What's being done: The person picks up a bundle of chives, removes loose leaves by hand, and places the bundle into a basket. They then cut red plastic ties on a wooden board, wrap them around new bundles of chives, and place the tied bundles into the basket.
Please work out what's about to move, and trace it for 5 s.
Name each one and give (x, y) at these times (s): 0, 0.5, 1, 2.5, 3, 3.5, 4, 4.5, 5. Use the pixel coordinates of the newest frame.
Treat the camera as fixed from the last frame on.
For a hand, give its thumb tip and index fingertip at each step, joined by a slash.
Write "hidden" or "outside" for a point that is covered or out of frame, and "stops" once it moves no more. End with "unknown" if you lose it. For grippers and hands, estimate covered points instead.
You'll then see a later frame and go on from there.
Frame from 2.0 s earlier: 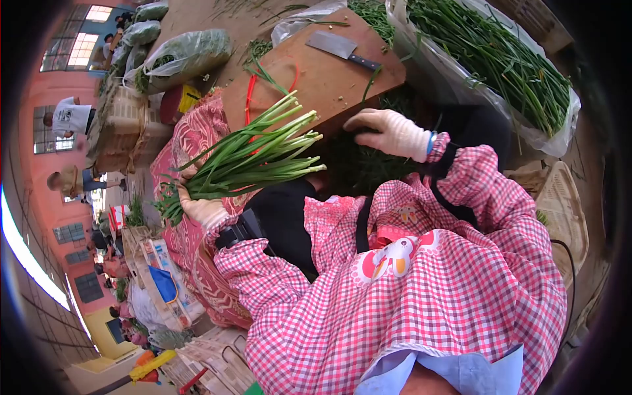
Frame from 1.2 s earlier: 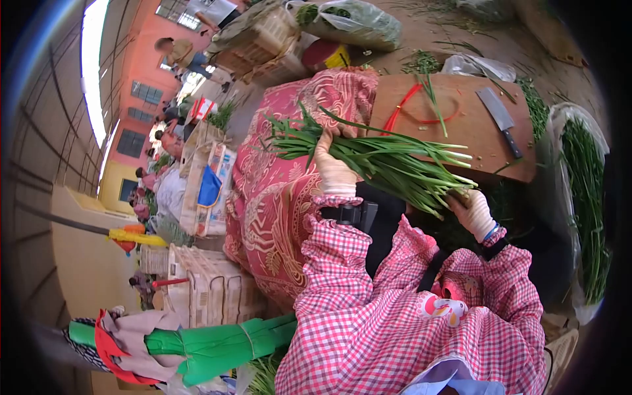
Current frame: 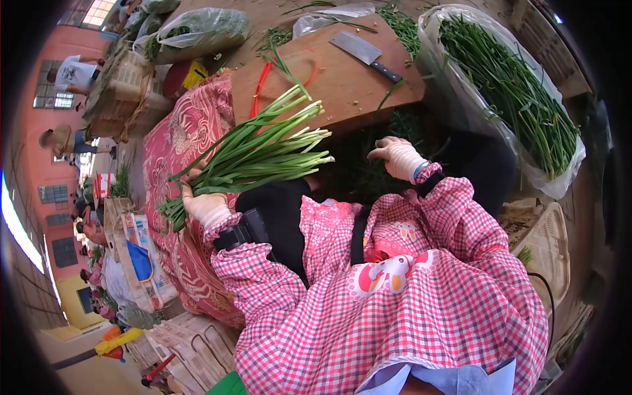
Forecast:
slim bunch of green chives: (249, 158) (264, 159) (268, 157) (276, 165) (265, 158) (254, 161) (244, 150) (345, 70) (369, 102)
left hand: (180, 180)/(189, 174) (192, 180)/(203, 175) (197, 182)/(201, 179) (200, 188)/(202, 182) (195, 186)/(198, 184) (186, 172)/(192, 174) (207, 129)/(220, 132) (261, 93)/(264, 70) (342, 150)/(364, 147)
right hand: (379, 154)/(373, 149) (345, 147)/(339, 129) (383, 119)/(380, 118) (342, 141)/(338, 126) (400, 116)/(394, 123) (383, 147)/(378, 132) (318, 181)/(310, 116) (333, 99)/(327, 80) (364, 84)/(349, 81)

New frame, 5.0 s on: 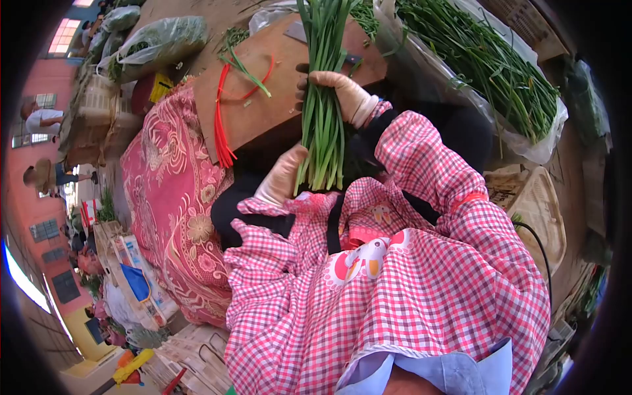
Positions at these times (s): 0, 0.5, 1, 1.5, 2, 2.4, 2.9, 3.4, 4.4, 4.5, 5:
slim bunch of green chives: (323, 94) (322, 92) (311, 98) (287, 128) (206, 193) (235, 186) (260, 182) (291, 179) (279, 153) (278, 134) (351, 101)
left hand: (301, 146)/(324, 139) (329, 163)/(335, 167) (325, 205)/(331, 210) (304, 228)/(300, 235) (243, 251)/(247, 249) (268, 255)/(273, 251) (283, 268)/(284, 264) (291, 275)/(288, 276) (287, 245)/(286, 250) (298, 225)/(298, 229) (357, 181)/(362, 167)
right hand: (316, 77)/(301, 75) (308, 96)/(307, 95) (279, 121)/(275, 103) (265, 129)/(252, 120) (332, 102)/(322, 105) (288, 177)/(274, 157) (352, 180)/(344, 177) (364, 111)/(359, 87) (416, 114)/(410, 111) (382, 148)/(369, 128) (326, 154)/(308, 132)

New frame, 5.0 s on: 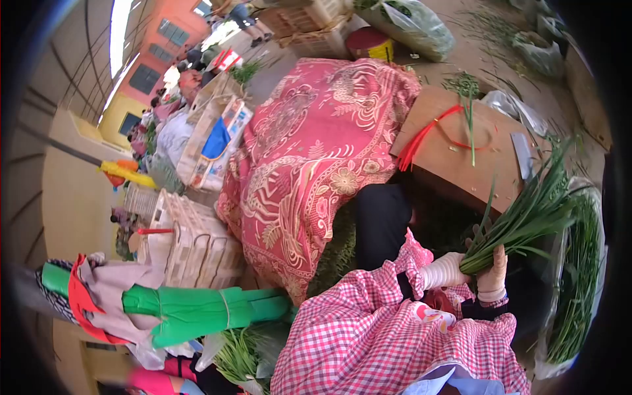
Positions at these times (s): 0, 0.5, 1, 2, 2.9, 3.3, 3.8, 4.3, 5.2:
slim bunch of green chives: (513, 232) (526, 219) (535, 223) (503, 136) (485, 141) (482, 138) stops
red plastic tie: hidden hidden hidden (465, 153) (475, 164) (478, 165) (478, 165) (474, 162) (474, 162)
left hand: (472, 277)/(480, 272) (463, 275)/(462, 267) (451, 262)/(454, 263) (453, 134)/(442, 137) (460, 145)/(459, 151) (463, 146)/(462, 150) (463, 145)/(461, 151) (443, 147)/(441, 149) (478, 157)/(464, 160)
right hand: (501, 251)/(495, 226) (510, 230)/(510, 206) (531, 219)/(524, 215) (499, 122)/(497, 125) (479, 135)/(492, 138) (491, 166)/(494, 158) (467, 199)/(463, 192) (516, 233)/(513, 230) (482, 169)/(479, 173)

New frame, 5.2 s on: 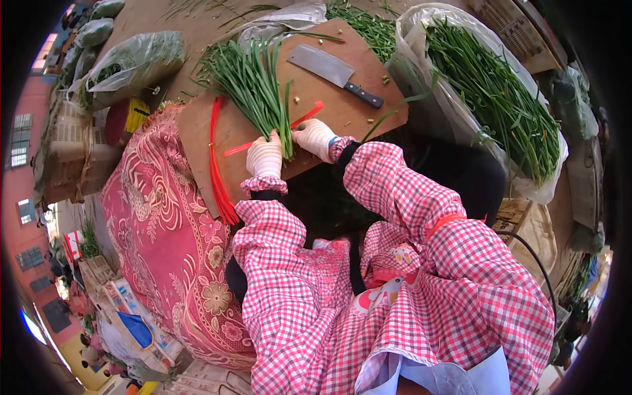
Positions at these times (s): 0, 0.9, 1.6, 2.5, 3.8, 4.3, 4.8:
thick bunch of green chives: hidden hidden hidden hidden (522, 126) (509, 137) (522, 145)
red plastic tie: (276, 134) (282, 133) (270, 129) (267, 107) stops
left hand: (274, 129)/(267, 144) (245, 142)/(251, 155) (233, 139)/(235, 149) (227, 104)/(219, 98) (531, 152)/(534, 162) (515, 154)/(517, 155) (526, 175)/(527, 174)
right hand: (290, 133)/(293, 135) (310, 115)/(311, 110) (303, 108)/(305, 105) (442, 170)/(424, 147) (534, 180)/(540, 166) (562, 182)/(566, 170) (528, 189)/(533, 190)

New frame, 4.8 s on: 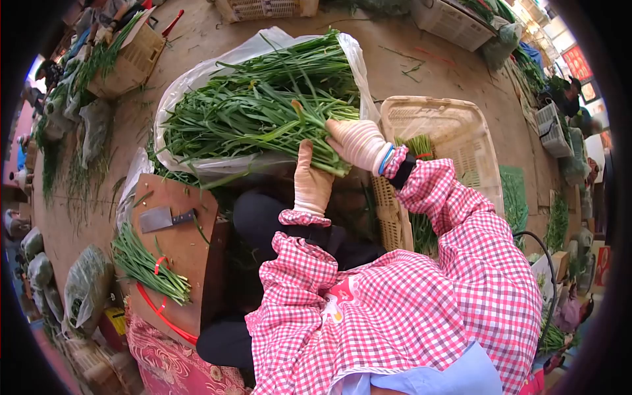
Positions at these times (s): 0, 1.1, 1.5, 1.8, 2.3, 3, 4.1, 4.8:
thick bunch of green chives: (276, 126) (271, 129) (272, 161) (150, 195) (259, 145) (257, 157) (126, 285) (201, 250)
left hand: (301, 143)/(314, 132) (293, 150)/(305, 149) (271, 195)/(292, 187) (166, 253)/(188, 189) (272, 182)/(294, 181) (287, 184)/(298, 180) (157, 294)/(167, 283) (243, 294)/(242, 274)
right hand: (330, 139)/(338, 131) (322, 142)/(294, 109) (322, 143)/(300, 109) (324, 142)/(301, 110) (339, 115)/(323, 102) (310, 170)/(313, 168) (246, 264)/(227, 248) (203, 256)/(198, 252)

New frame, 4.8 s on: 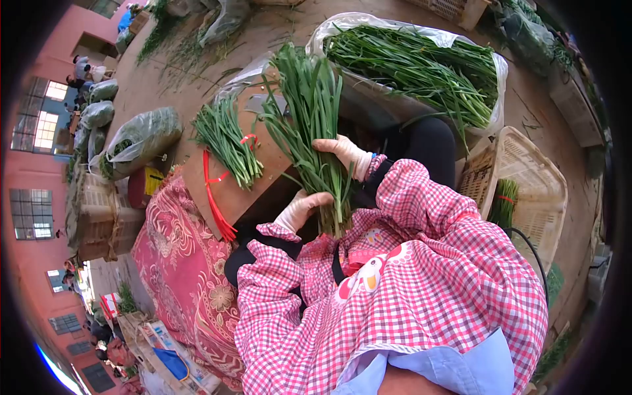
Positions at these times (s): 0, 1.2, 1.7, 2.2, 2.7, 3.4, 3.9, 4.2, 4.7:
thick bunch of green chives: (314, 138) (232, 70) (240, 73) (249, 139) (231, 229) (224, 237) (221, 235) (223, 232) (209, 234)
left hand: (327, 197)/(332, 184) (254, 79)/(240, 72) (252, 82)/(238, 75) (236, 101)/(248, 97) (169, 248)/(180, 238) (181, 282)/(188, 268) (176, 283)/(184, 272) (182, 283)/(190, 271) (182, 282)/(187, 272)
right hand: (315, 143)/(307, 141) (245, 91)/(237, 78) (248, 88)/(237, 83) (231, 119)/(228, 142) (320, 182)/(317, 183) (265, 232)/(260, 225) (310, 205)/(297, 190) (268, 219)/(271, 227) (371, 204)/(370, 195)

